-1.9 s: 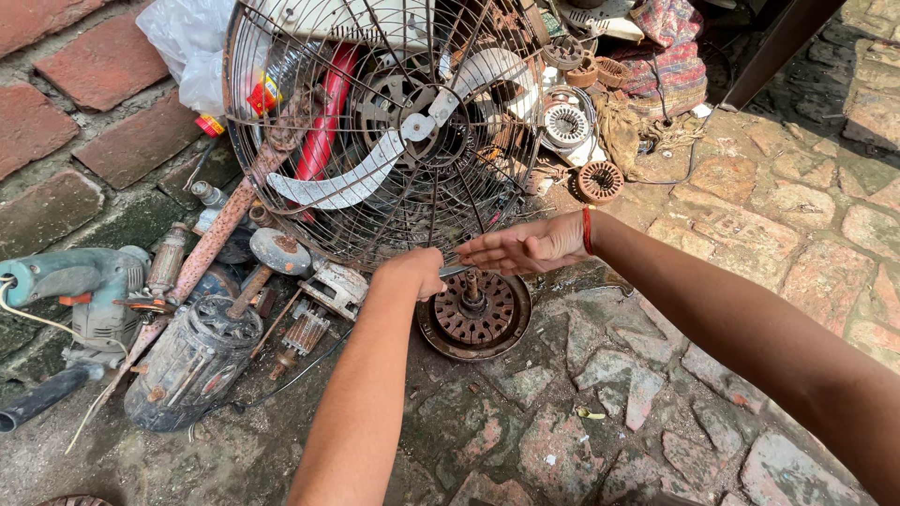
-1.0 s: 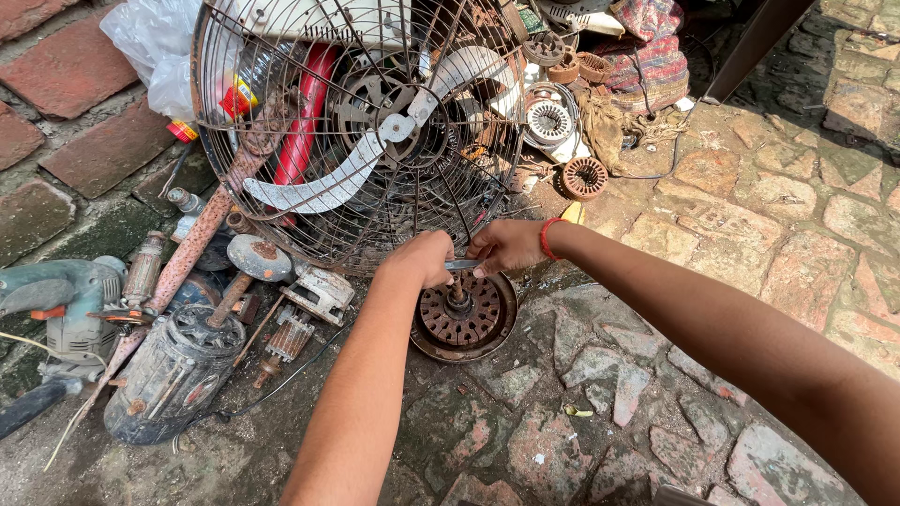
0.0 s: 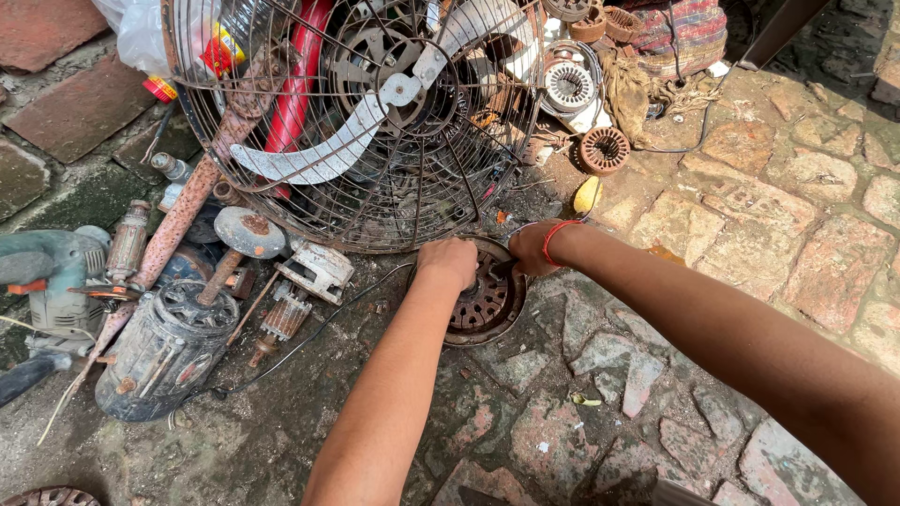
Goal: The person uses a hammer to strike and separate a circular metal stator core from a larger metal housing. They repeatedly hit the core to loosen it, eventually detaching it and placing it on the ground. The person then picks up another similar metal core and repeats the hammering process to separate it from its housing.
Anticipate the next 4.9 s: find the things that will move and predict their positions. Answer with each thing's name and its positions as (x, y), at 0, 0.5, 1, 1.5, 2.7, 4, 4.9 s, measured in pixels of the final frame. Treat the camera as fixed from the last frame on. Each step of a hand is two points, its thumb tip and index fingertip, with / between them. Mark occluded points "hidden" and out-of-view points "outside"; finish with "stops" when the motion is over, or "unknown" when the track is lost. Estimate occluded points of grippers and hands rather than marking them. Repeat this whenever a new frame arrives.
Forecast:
flat dark metal bar (hammering tool): (505, 266) (499, 273) (504, 277) (522, 290) (505, 266) (501, 215) (495, 241)
left hand: (467, 272)/(463, 262) (469, 283)/(457, 284) (477, 285)/(463, 292) (482, 287)/(467, 300) (492, 283)/(439, 265) (426, 282)/(418, 281) (463, 257)/(454, 262)
right hand: (512, 276)/(528, 260) (507, 276)/(527, 265) (515, 279)/(537, 274) (544, 297)/(565, 287) (514, 271)/(530, 274) (507, 249)/(515, 250) (505, 251)/(517, 258)

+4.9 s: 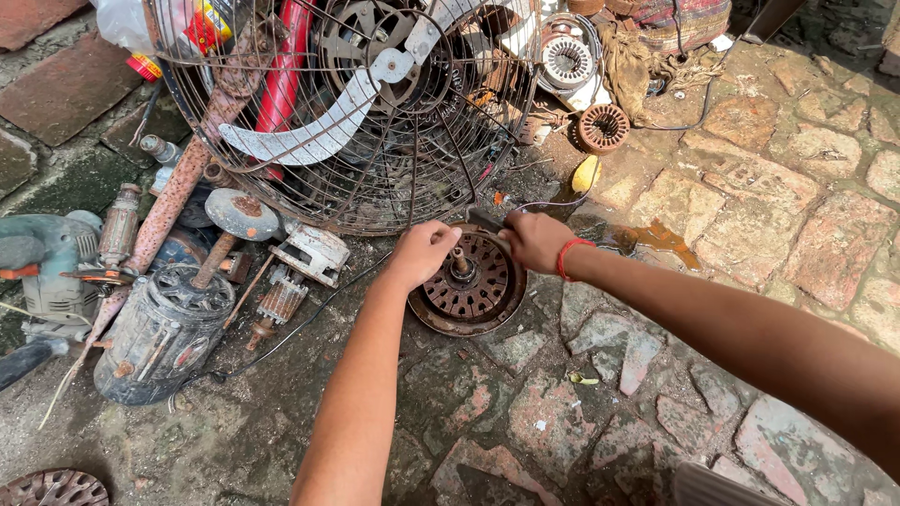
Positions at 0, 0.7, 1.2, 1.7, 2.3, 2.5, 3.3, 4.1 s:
flat dark metal bar (hammering tool): (489, 222) (510, 229) (493, 255) (505, 221) (486, 252) (491, 223) (494, 262) (491, 237)
left hand: (457, 238)/(448, 244) (474, 259)/(464, 258) (473, 250)/(453, 254) (474, 247)/(454, 251) (475, 245)/(459, 249) (475, 247)/(458, 249) (470, 268)/(459, 259) (479, 251)/(454, 240)
right hand: (499, 231)/(511, 239) (536, 226)/(529, 238) (496, 269)/(505, 268) (512, 239)/(516, 229) (492, 265)/(506, 266) (496, 242)/(506, 239) (500, 273)/(509, 263) (495, 249)/(509, 246)

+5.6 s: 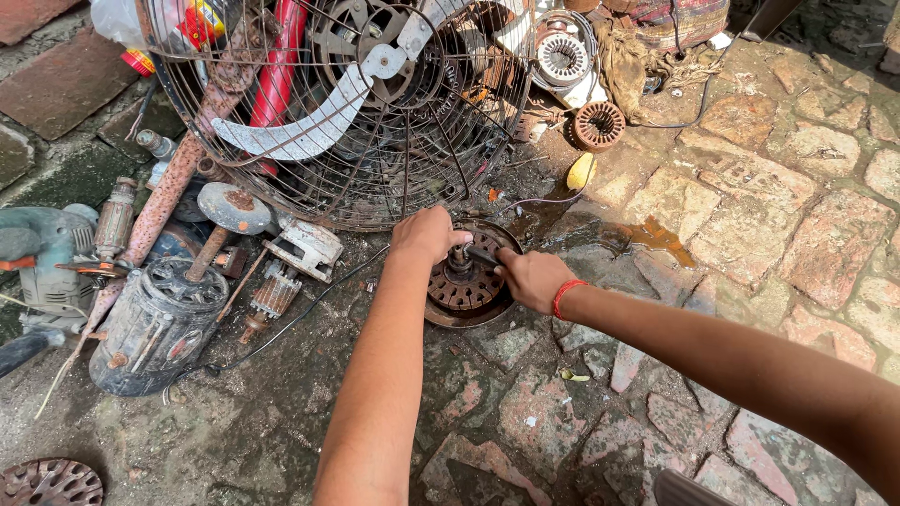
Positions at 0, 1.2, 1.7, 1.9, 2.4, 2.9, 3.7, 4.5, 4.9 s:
flat dark metal bar (hammering tool): (485, 256) (491, 199) (485, 189) (490, 249) (486, 203) (487, 172) (492, 248) (491, 257) (518, 162)
left hand: (473, 240)/(446, 240) (474, 239)/(446, 251) (477, 240)/(451, 251) (477, 241)/(452, 250) (476, 243)/(450, 251) (475, 242)/(448, 250) (475, 248)/(465, 242) (478, 244)/(456, 238) (476, 243)/(455, 238)
right hand: (499, 269)/(506, 260) (502, 215)/(511, 216) (498, 205)/(506, 204) (498, 247)/(507, 244) (496, 218)/(509, 222) (495, 191)/(504, 199) (503, 261)/(517, 254) (496, 259)/(509, 257) (517, 191)/(519, 199)

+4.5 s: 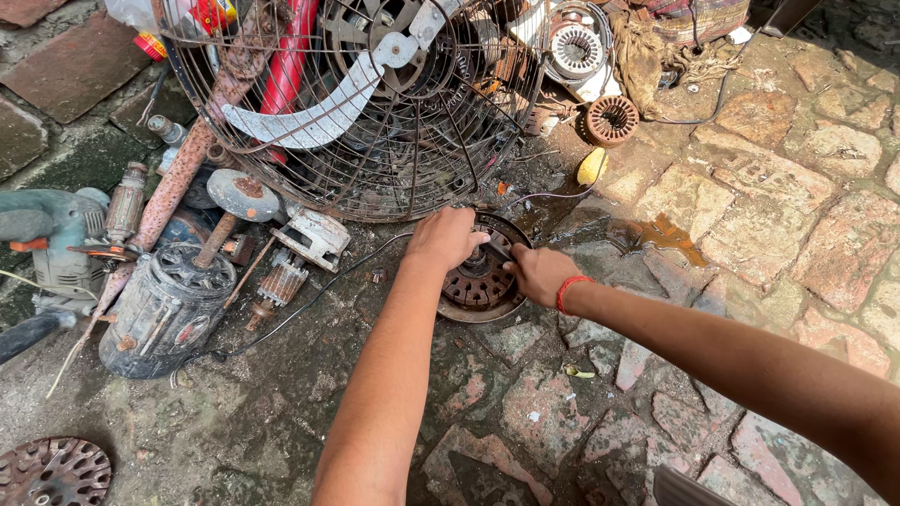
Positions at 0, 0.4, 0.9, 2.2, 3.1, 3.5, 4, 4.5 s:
flat dark metal bar (hammering tool): (501, 253) (530, 157) (501, 251) (502, 254) (500, 251) (529, 150) (496, 258) (496, 253)
right hand: (505, 255)/(519, 253) (529, 186)/(530, 195) (509, 266)/(526, 262) (510, 268)/(527, 264) (503, 268)/(520, 265) (525, 181)/(529, 198) (507, 275)/(531, 275) (503, 265)/(527, 278)

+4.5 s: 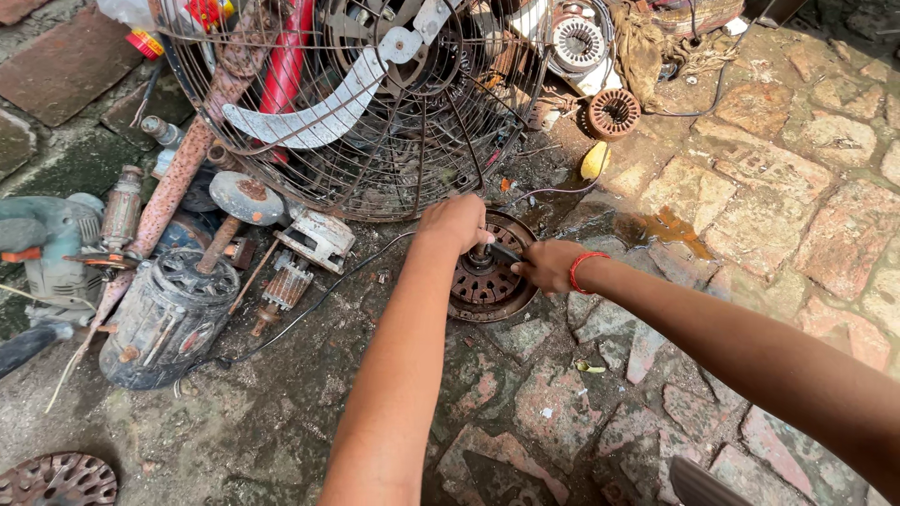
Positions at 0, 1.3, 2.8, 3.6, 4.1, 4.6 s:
rusty round motor housing with stator core and shaft: (485, 268) (482, 273) (492, 267) (502, 234) (475, 247) (446, 260)
flat dark metal bar (hammering tool): (506, 254) (507, 240) (562, 231) (519, 144) (461, 183) (439, 201)
left hand: (491, 245)/(477, 236) (487, 252)/(475, 242) (491, 243)/(479, 247) (441, 228)/(448, 249) (425, 244)/(420, 254) (409, 278)/(416, 266)
right hand: (514, 266)/(537, 279) (508, 253)/(536, 249) (572, 236)/(580, 260) (534, 156)/(527, 191) (479, 184)/(481, 215) (459, 198)/(457, 222)

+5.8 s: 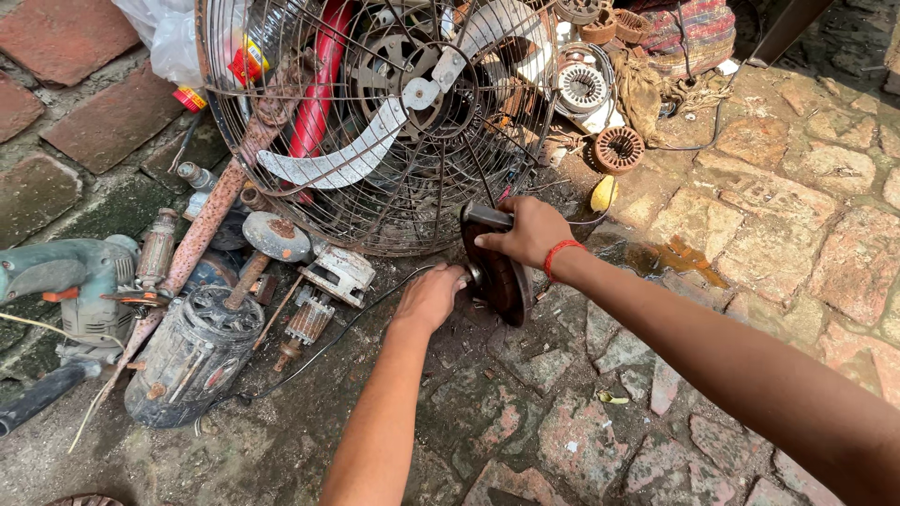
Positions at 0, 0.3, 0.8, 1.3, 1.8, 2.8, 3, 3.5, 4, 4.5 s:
flat dark metal bar (hammering tool): (489, 216) (515, 207) (517, 215) (520, 215) (519, 214) (500, 205) (501, 200) (492, 207) (499, 210) (510, 208)
right hand: (478, 248)/(500, 218) (520, 235)/(526, 218) (521, 242)/(530, 230) (523, 241)/(531, 230) (520, 240)/(531, 229) (501, 230)/(512, 221) (500, 224)/(512, 214) (494, 231)/(502, 217) (496, 235)/(509, 225) (507, 232)/(521, 223)

